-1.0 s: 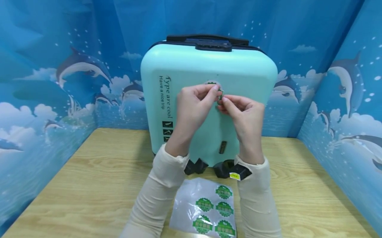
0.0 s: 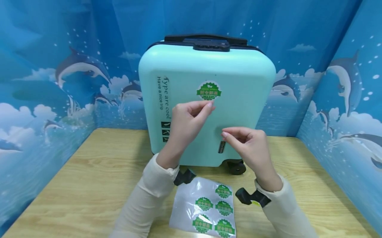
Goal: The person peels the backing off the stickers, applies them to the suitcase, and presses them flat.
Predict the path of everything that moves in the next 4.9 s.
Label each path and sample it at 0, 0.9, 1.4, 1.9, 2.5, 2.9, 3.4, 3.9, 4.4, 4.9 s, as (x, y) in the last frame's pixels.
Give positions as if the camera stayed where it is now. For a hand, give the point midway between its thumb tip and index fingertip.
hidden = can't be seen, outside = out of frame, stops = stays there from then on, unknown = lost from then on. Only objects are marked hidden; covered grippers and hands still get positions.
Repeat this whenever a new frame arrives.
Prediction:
left hand: (213, 105) (197, 140) (193, 158) (192, 177) (191, 188) (189, 190) (190, 192) (193, 186) (194, 192) (192, 191)
right hand: (222, 133) (216, 168) (215, 176) (213, 187) (210, 201) (209, 204) (208, 208) (208, 209) (207, 207) (206, 205)

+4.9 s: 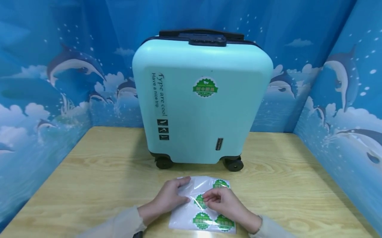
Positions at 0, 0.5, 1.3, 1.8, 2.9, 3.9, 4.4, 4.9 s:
round green sticker: (201, 202) (201, 203) (201, 202) (201, 202) (202, 190) stops
glossy white sticker sheet: (202, 204) (203, 205) (202, 204) (202, 204) (202, 196) stops
left hand: (190, 189) (186, 187) (192, 194) (193, 194) (194, 188) (197, 186) (196, 188) (193, 189)
right hand: (203, 202) (203, 202) (203, 203) (203, 203) (198, 195) (199, 194) (200, 194) (202, 194)

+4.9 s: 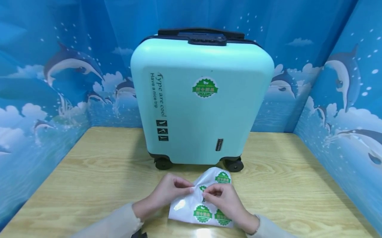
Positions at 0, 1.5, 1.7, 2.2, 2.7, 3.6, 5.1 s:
round green sticker: (204, 191) (210, 190) (211, 190) (212, 186) (210, 185) (207, 177) (204, 152)
glossy white sticker sheet: (202, 198) (202, 197) (202, 196) (201, 196) (200, 201) (205, 206) (205, 206)
left hand: (193, 190) (189, 188) (189, 188) (188, 186) (187, 190) (191, 178) (203, 154)
right hand: (202, 196) (216, 190) (216, 189) (219, 187) (218, 186) (215, 177) (209, 157)

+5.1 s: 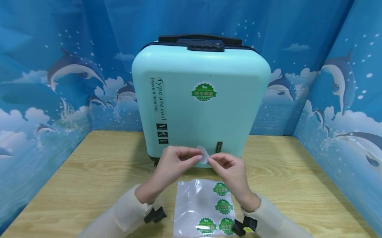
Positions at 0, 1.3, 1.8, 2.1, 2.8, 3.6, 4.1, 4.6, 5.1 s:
round green sticker: (203, 155) (206, 152) (202, 149) (198, 144) (197, 132) (202, 120) (201, 114) stops
left hand: (202, 157) (202, 153) (197, 148) (192, 143) (190, 130) (190, 117) stops
right hand: (208, 160) (200, 159) (204, 156) (210, 151) (207, 134) (212, 121) (211, 117) stops

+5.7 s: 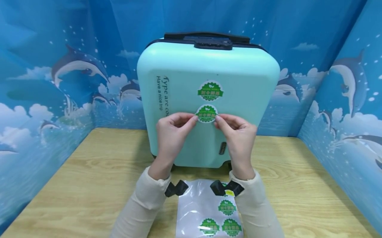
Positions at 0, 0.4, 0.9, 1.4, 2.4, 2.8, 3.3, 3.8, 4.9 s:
left hand: (197, 117) (197, 116) (197, 116) (197, 114) (197, 113) (195, 113) (198, 111) (205, 110) (215, 112)

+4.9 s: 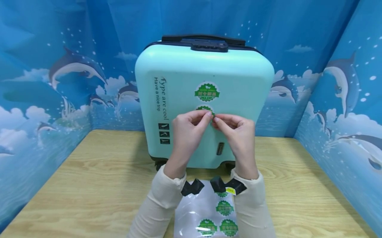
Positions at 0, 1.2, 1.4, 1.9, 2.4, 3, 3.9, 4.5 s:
left hand: (212, 113) (206, 116) (203, 122) (200, 145) (197, 174) (190, 196) (188, 215) (191, 219)
right hand: (214, 116) (215, 129) (216, 142) (216, 167) (215, 183) (210, 193) (210, 206) (208, 213)

